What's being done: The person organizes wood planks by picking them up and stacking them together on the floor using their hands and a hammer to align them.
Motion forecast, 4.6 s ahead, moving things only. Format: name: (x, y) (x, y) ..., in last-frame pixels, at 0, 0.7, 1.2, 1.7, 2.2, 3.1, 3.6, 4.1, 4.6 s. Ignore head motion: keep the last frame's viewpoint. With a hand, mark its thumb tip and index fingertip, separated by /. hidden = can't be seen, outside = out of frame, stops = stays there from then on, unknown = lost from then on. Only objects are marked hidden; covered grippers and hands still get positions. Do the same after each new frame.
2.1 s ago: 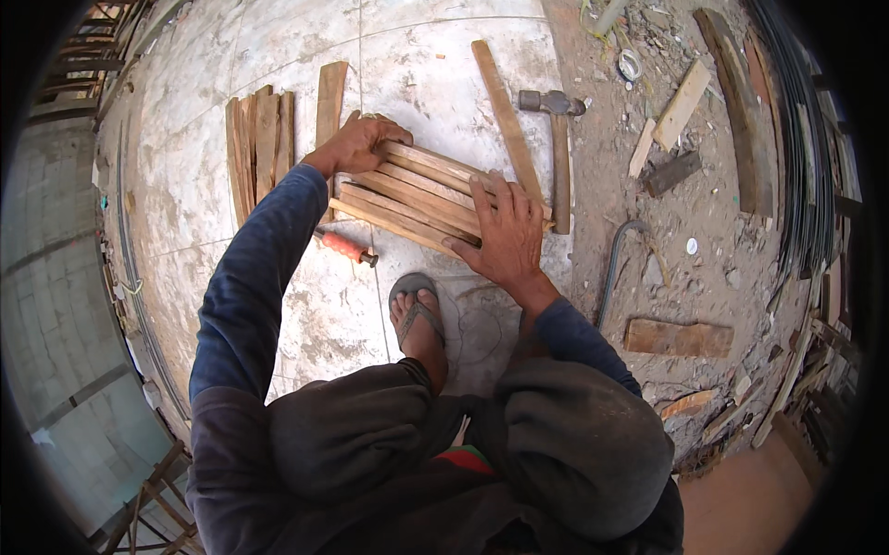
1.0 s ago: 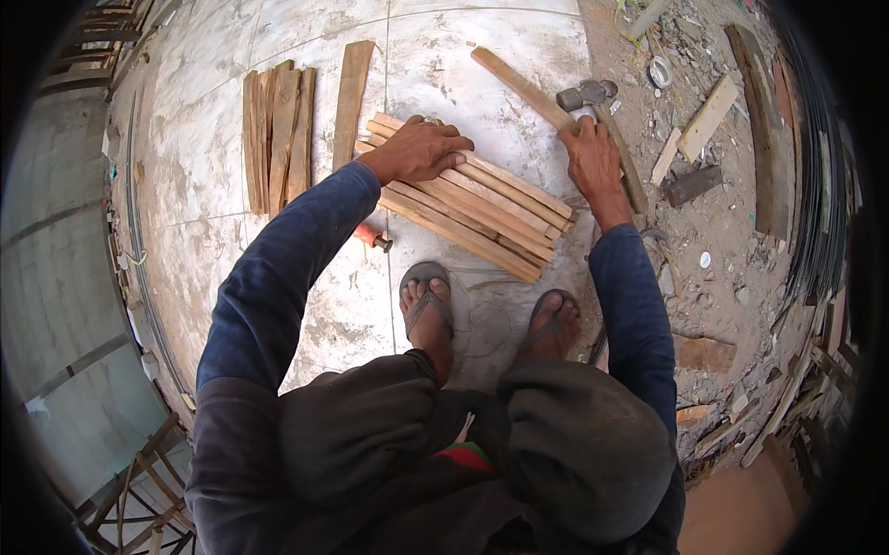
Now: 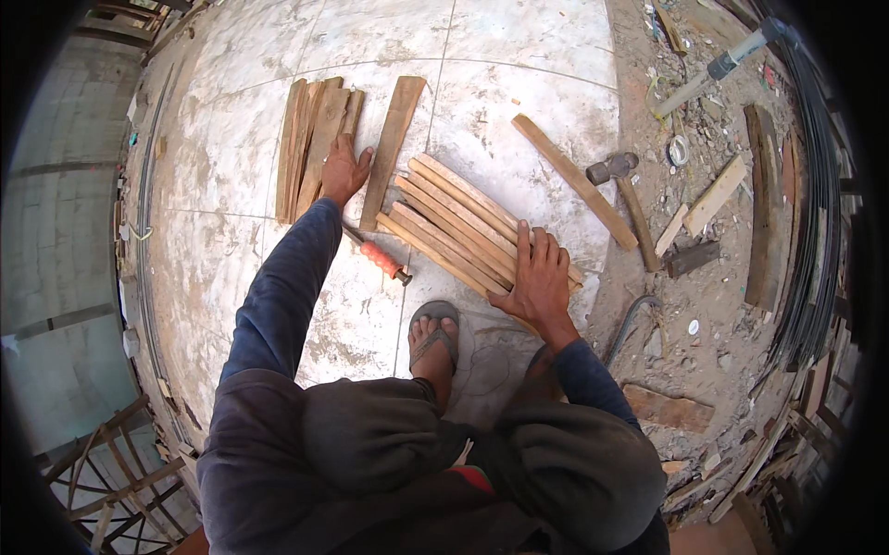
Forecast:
wide brown wooden plank: (390, 150) (372, 134) (345, 158) (331, 145) (389, 139) (397, 133) (406, 115) (503, 167) (488, 165)
bunch of brown wooden slats: (328, 146) (328, 146) (337, 149) (330, 138) (377, 124) (370, 127) (385, 99) (499, 139) (486, 152)
left hand: (378, 150)/(358, 137) (377, 153)/(354, 139) (358, 175)/(318, 157) (348, 181)/(317, 160) (365, 160)/(358, 131) (359, 164)/(350, 129) (353, 141)/(363, 91) (451, 148)/(471, 116) (433, 165)/(470, 132)
right hand: (498, 292)/(530, 224) (496, 302)/(516, 232) (499, 303)/(520, 234) (493, 303)/(508, 231) (490, 302)/(504, 231) (484, 302)/(502, 231) (482, 305)/(507, 234) (489, 300)/(511, 232) (489, 303)/(509, 233)

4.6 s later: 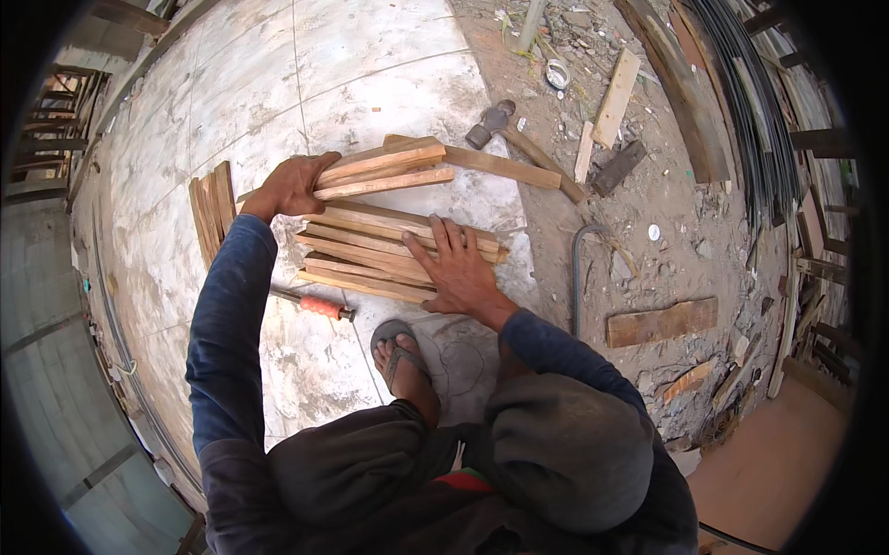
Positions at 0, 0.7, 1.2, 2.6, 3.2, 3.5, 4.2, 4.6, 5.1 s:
wide brown wooden plank: (354, 185) (415, 185) (417, 190) (408, 205) (405, 206) (404, 205) (401, 200) (405, 196) (408, 202)
bunch of brown wooden slats: (354, 172) (413, 196) (412, 207) stops
left hand: (318, 207)/(338, 160) (396, 218)/(415, 172) (415, 202)/(411, 165) (415, 224)/(409, 183) (411, 219)/(403, 181) (411, 219)/(405, 181) (406, 208)/(398, 171) (405, 208)/(402, 181) (406, 204)/(402, 180)

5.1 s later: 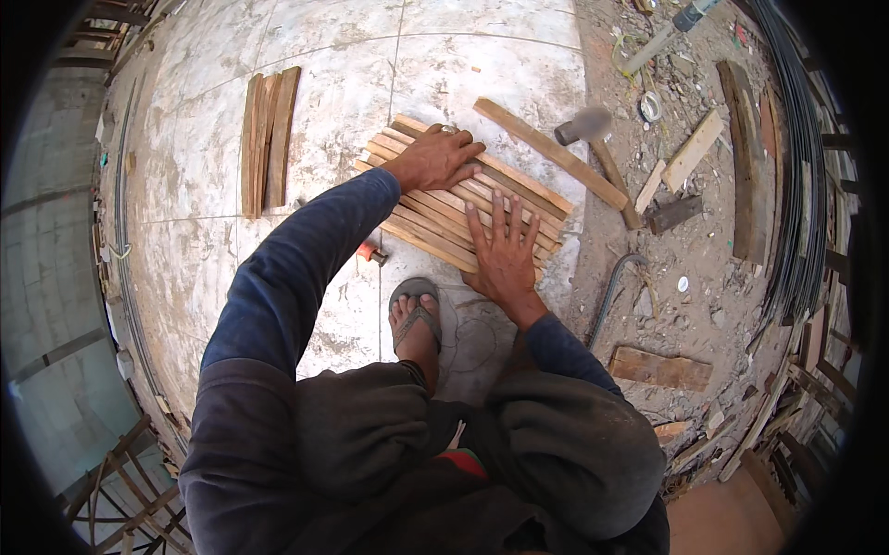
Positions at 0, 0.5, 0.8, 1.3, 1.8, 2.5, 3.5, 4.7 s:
left hand: (477, 170)/(480, 146) (476, 170)/(484, 143) (477, 171)/(481, 152) (484, 159)/(480, 149) (486, 170)/(482, 145) (491, 170)/(486, 147) (263, 161)/(240, 164) (277, 176)/(247, 186)

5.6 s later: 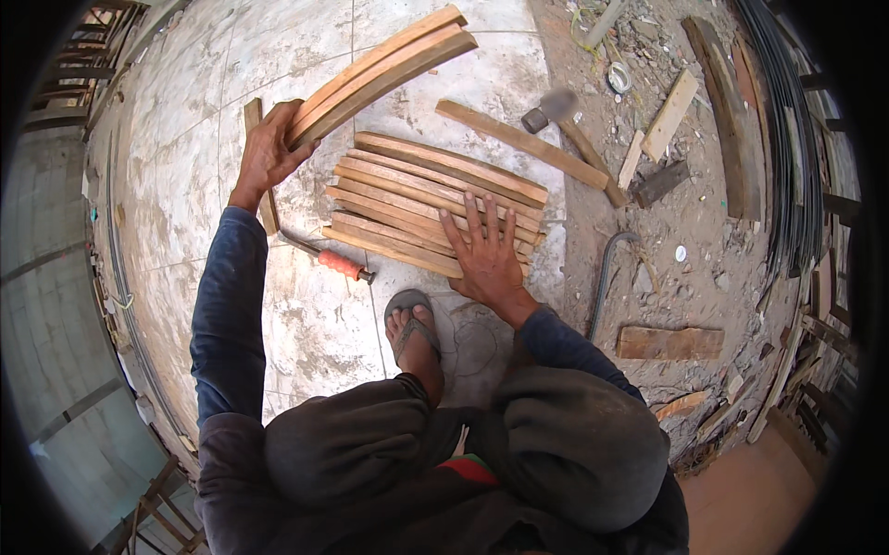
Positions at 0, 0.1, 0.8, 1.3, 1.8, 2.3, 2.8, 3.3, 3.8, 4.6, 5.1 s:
long light wooden plank: (525, 142) (525, 142) (525, 142) (525, 142) (525, 142) (525, 142) (525, 142) (525, 142) (534, 144) (531, 139) (473, 121)
bunch of three reddish wooden slats: (368, 78) (412, 93) (466, 143) stops
left hand: (312, 141)/(300, 104) (341, 135)/(342, 95) (431, 142)/(452, 113) (441, 151)/(468, 134) (463, 144)/(463, 132) (462, 127)/(486, 118) (472, 128)/(472, 124) (481, 129)/(480, 110) (484, 126)/(490, 111) (477, 122)/(491, 116) (400, 112)/(428, 95)

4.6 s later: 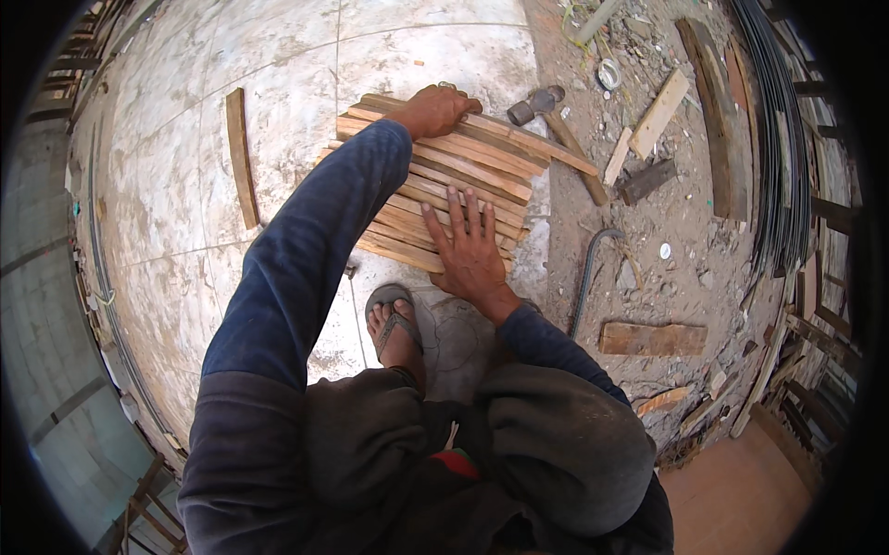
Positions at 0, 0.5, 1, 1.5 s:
long light wooden plank: (517, 133) (458, 114) stops
narrow dark wooden plank: (240, 158) (240, 158) (245, 153) (271, 107)
left hand: (461, 114)/(476, 109) (383, 103)/(412, 86) (266, 172)/(239, 170) (259, 148)/(266, 136)

